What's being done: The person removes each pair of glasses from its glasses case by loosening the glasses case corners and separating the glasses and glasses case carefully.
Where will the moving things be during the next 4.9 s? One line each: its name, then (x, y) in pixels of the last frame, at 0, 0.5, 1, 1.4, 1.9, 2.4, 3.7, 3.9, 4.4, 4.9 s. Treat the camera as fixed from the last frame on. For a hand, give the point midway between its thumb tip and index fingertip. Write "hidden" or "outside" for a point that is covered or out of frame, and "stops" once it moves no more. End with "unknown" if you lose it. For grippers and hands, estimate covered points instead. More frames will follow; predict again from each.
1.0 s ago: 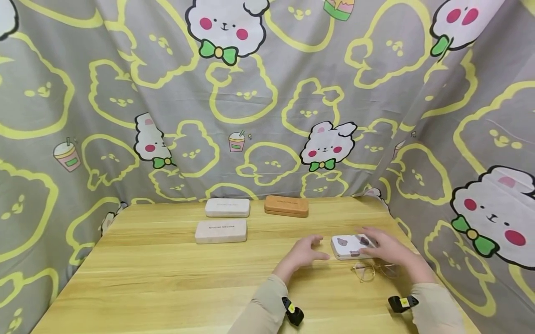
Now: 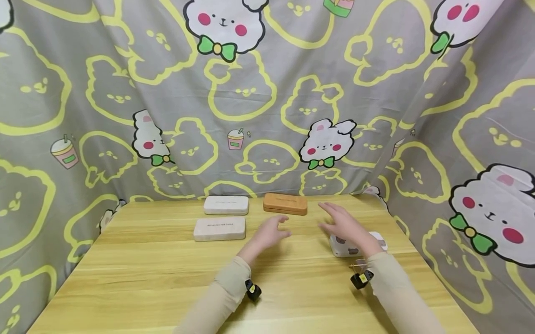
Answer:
left hand: (291, 226) (281, 213) (277, 204) (277, 201) (277, 201) (277, 202) (274, 205) (274, 204) (275, 204) (274, 209)
right hand: (320, 214) (308, 206) (301, 205) (296, 203) (296, 203) (296, 203) (297, 204) (298, 204) (300, 204) (301, 207)

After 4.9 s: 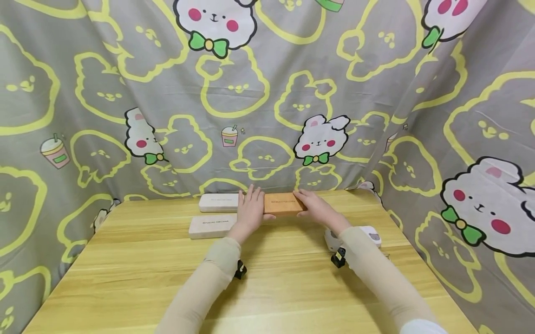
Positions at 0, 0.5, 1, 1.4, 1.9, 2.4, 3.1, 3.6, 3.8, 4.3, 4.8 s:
orange-brown glasses case: (283, 203) (285, 213) (288, 223) (292, 229) (296, 235) (299, 238) stops
left hand: (269, 206) (272, 215) (276, 226) (279, 231) (282, 237) (285, 240) stops
right hand: (296, 204) (299, 212) (303, 224) (306, 230) (310, 236) (312, 239) (314, 240) (314, 240) (313, 239) (304, 239) (303, 241)

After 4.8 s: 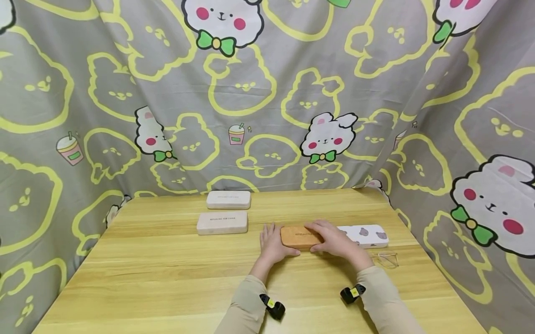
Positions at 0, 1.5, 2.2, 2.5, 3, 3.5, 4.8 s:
right hand: (309, 239) (309, 237) (309, 232) (309, 231) (309, 228) stops

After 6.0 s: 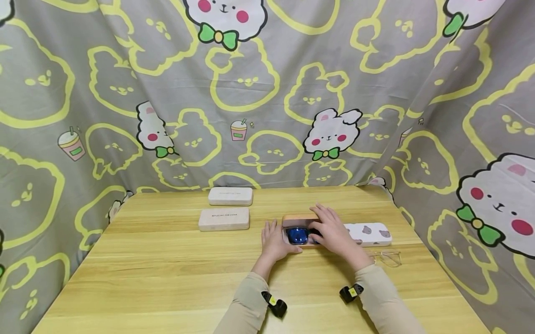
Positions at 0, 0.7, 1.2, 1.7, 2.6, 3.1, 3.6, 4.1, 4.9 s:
blue-lens sunglasses: (308, 236) (310, 236) (310, 236) (311, 236) (312, 232) (312, 232) (316, 236) (320, 242) (323, 253)
right hand: (311, 234) (311, 234) (312, 234) (312, 233) (313, 230) (314, 230) (318, 233) (322, 239) (326, 248)

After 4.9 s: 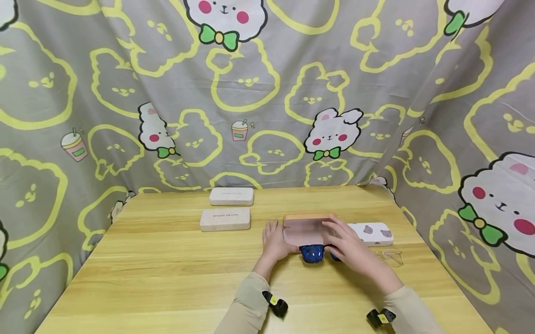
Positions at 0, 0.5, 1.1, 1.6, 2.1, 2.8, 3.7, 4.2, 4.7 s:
right hand: (327, 248) (327, 252) (329, 253) (329, 253) (329, 252) (329, 242) (319, 226) (316, 220) (314, 216)

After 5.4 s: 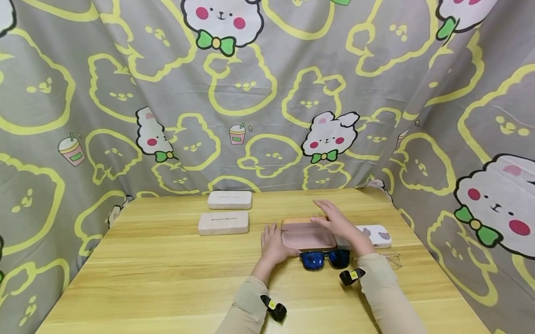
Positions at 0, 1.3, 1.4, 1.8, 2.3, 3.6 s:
right hand: (313, 211) (312, 221) (312, 223) (312, 227) (313, 230) (313, 237)

